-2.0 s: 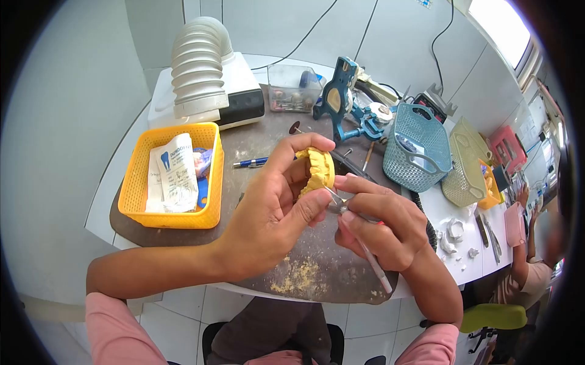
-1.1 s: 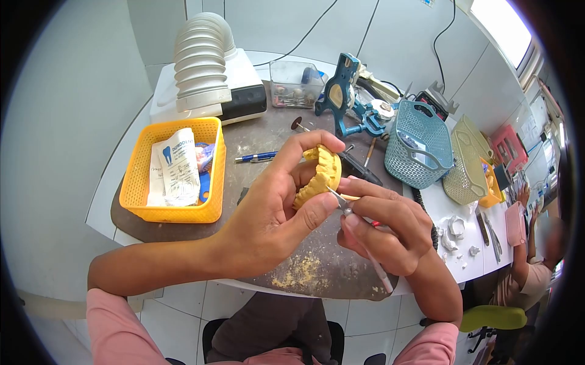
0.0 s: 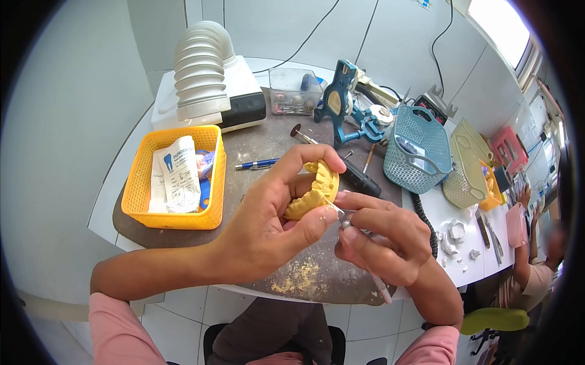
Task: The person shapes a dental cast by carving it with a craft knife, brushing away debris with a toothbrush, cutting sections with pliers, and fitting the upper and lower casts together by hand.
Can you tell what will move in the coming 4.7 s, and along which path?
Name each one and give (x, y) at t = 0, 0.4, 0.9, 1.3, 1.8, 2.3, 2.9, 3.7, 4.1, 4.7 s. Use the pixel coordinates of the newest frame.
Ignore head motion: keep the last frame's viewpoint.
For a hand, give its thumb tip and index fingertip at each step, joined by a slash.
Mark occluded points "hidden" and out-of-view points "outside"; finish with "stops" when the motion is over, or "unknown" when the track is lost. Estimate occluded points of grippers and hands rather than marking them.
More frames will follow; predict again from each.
yellow dental cast: (317, 190) (315, 193) (313, 195) (311, 197) (312, 180) (290, 167) (277, 159) (313, 192) (317, 198) (320, 205)
silver craft knife: (362, 251) (362, 253) (363, 253) (360, 252) (375, 238) (367, 208) (391, 179) (374, 238) (368, 250) (368, 251)
yellow-orange toothbrush: (348, 203) (348, 203) (348, 203) (348, 203) (348, 203) (333, 200) (355, 149) (339, 197) stops
left hand: (333, 216)/(334, 160) (332, 217)/(334, 166) (330, 220)/(334, 177) (327, 221)/(335, 182) (325, 205)/(331, 149) (321, 195)/(315, 143) (303, 181)/(292, 137) (326, 208)/(331, 152) (329, 222)/(347, 170) (340, 232)/(348, 190)
right hand: (343, 229)/(352, 234) (344, 231)/(352, 234) (327, 244)/(346, 231) (329, 242)/(341, 235) (345, 214)/(367, 207) (346, 202)/(349, 192) (364, 167)/(363, 154) (343, 224)/(347, 207) (342, 227)/(358, 227) (346, 242)/(359, 235)

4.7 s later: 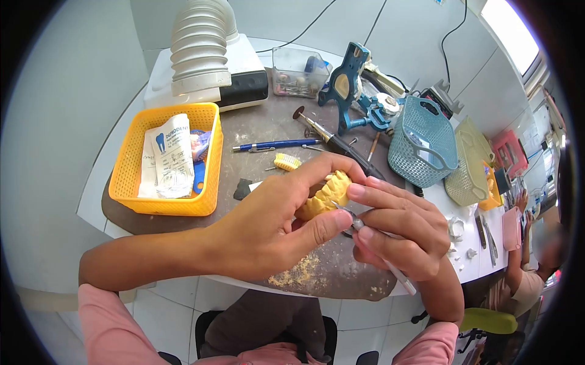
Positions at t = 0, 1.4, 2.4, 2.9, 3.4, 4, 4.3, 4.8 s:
left hand: (349, 226)/(357, 180) (355, 224)/(361, 167) (351, 230)/(357, 187) (356, 226)/(363, 182) (350, 226)/(356, 188) (355, 223)/(355, 192) (354, 225)/(351, 192) (350, 229)/(350, 193)

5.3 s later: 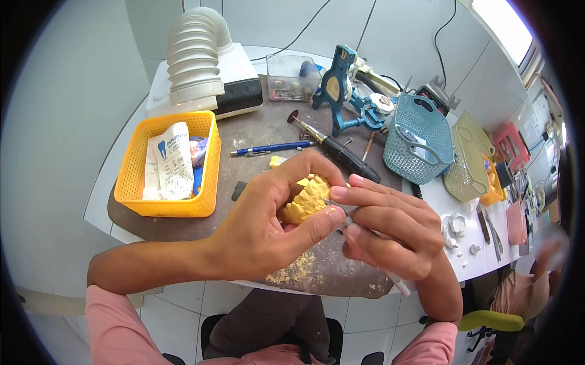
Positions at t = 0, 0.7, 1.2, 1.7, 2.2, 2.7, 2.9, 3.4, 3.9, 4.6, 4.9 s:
yellow dental cast: (307, 199) (313, 184) (297, 143) (283, 130) (282, 130) (290, 134) (297, 143) (293, 145) (291, 134) (300, 153) (307, 170)
silver craft knife: (368, 245) (390, 244) (368, 206) (358, 203) (396, 189) (392, 206) (419, 185) (400, 191) (388, 208) (370, 197) (389, 230)
yellow-orange toothbrush: (339, 185) (339, 185) (342, 185) (331, 183) (361, 149) (348, 175) (382, 148) (365, 158) (346, 179) (340, 179) (344, 183)
left hand: (337, 222)/(336, 192) (333, 213)/(344, 174) (291, 159)/(308, 113) (284, 133)/(289, 101) (302, 150)/(291, 103) (309, 163)/(302, 113) (316, 171)/(309, 118) (311, 167)/(307, 114) (308, 169)/(293, 93) (317, 186)/(303, 117) (324, 203)/(316, 126)
right hand: (335, 236)/(357, 230) (355, 220)/(376, 217) (346, 196)/(347, 178) (346, 203)/(340, 184) (375, 167)/(371, 146) (360, 182)/(346, 167) (391, 155)/(384, 135) (375, 167)/(365, 150) (360, 183)/(351, 169) (353, 184)/(354, 174) (365, 204)/(367, 184)

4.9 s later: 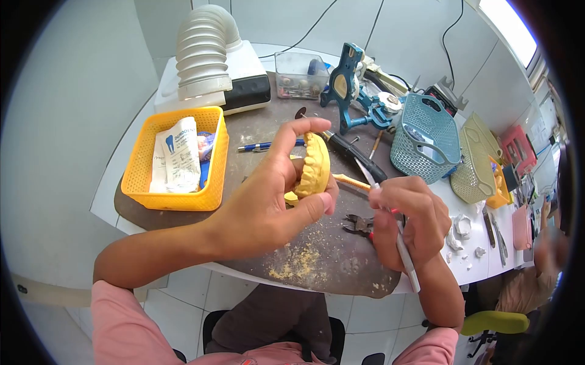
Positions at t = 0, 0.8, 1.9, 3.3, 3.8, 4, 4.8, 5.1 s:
yellow dental cast: (314, 167) (329, 193) (322, 197) (319, 193) (317, 194) (321, 191) (291, 137) (295, 141)
silver craft knife: (394, 229) (377, 251) (371, 253) (366, 252) (366, 253) (373, 252) (374, 203) (411, 201)
yellow-orange toothbrush: (353, 182) (353, 182) (353, 182) (353, 182) (353, 182) (353, 182) (346, 170) (371, 155)
left hand: (330, 199)/(323, 123) (343, 219)/(351, 160) (333, 217)/(350, 178) (329, 217)/(347, 177) (330, 219)/(350, 180) (331, 216)/(351, 162) (321, 163)/(300, 92) (315, 156)/(291, 98)
right hand: (371, 202)/(373, 182) (346, 227)/(365, 226) (340, 228)/(358, 231) (334, 233)/(353, 228) (337, 231)/(355, 229) (338, 227)/(361, 227) (364, 189)/(355, 169) (387, 168)/(375, 151)

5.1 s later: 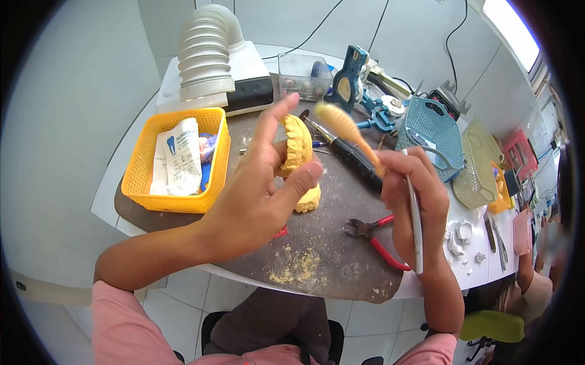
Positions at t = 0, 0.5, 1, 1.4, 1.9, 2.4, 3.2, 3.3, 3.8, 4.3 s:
yellow dental cast: (298, 145) (310, 152) (311, 170) (320, 187) (326, 200) (327, 201) (326, 207) (326, 208) (325, 199) (327, 206)
silver craft knife: (414, 207) (409, 216) (399, 227) (391, 250) (376, 260) stops
yellow-orange toothbrush: (375, 161) (365, 180) (353, 189) stops
left hand: (319, 161)/(294, 101) (332, 184)/(317, 112) (328, 201)/(319, 128) (324, 216)/(336, 132) (327, 234)/(350, 153) (339, 233)/(352, 160) (339, 235)/(346, 183) (338, 237)/(348, 182) (343, 231)/(348, 177) (343, 240)/(350, 187)
right hand: (390, 173)/(379, 156) (388, 177)/(381, 155) (369, 183)/(374, 172) (358, 225)/(369, 216) (345, 243)/(362, 239) (347, 245)/(362, 240) (344, 248)/(367, 246) (346, 247)/(366, 246) (345, 242)/(363, 242) (356, 244)/(371, 246)

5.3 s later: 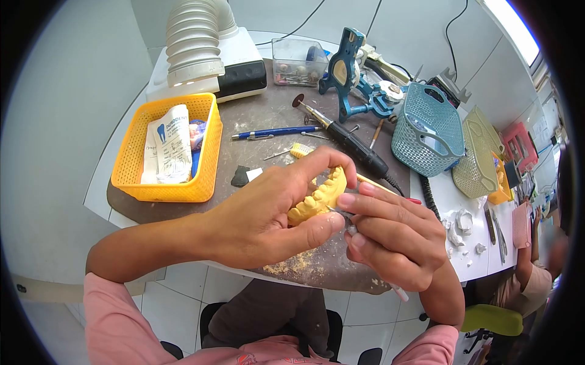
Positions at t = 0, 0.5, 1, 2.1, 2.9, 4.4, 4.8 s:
yellow dental cast: (322, 197) (322, 198) (323, 196) (320, 196) (317, 202) (294, 136) (307, 158)
silver craft knife: (370, 255) (370, 257) (382, 246) (375, 252) (374, 252) (424, 188) (414, 213)
yellow-orange toothbrush: (358, 177) (358, 177) (358, 177) (358, 177) (358, 177) (391, 136) (374, 164)
left hand: (336, 227)/(345, 183) (333, 228)/(346, 186) (331, 228)/(348, 176) (327, 225)/(342, 173) (326, 224)/(339, 186) (313, 161)/(304, 104) (324, 188)/(320, 144)
right hand: (350, 242)/(366, 238) (341, 247)/(360, 239) (351, 232)/(373, 227) (346, 238)/(367, 233) (343, 237)/(365, 235) (395, 156)/(390, 129) (384, 172)/(375, 141)

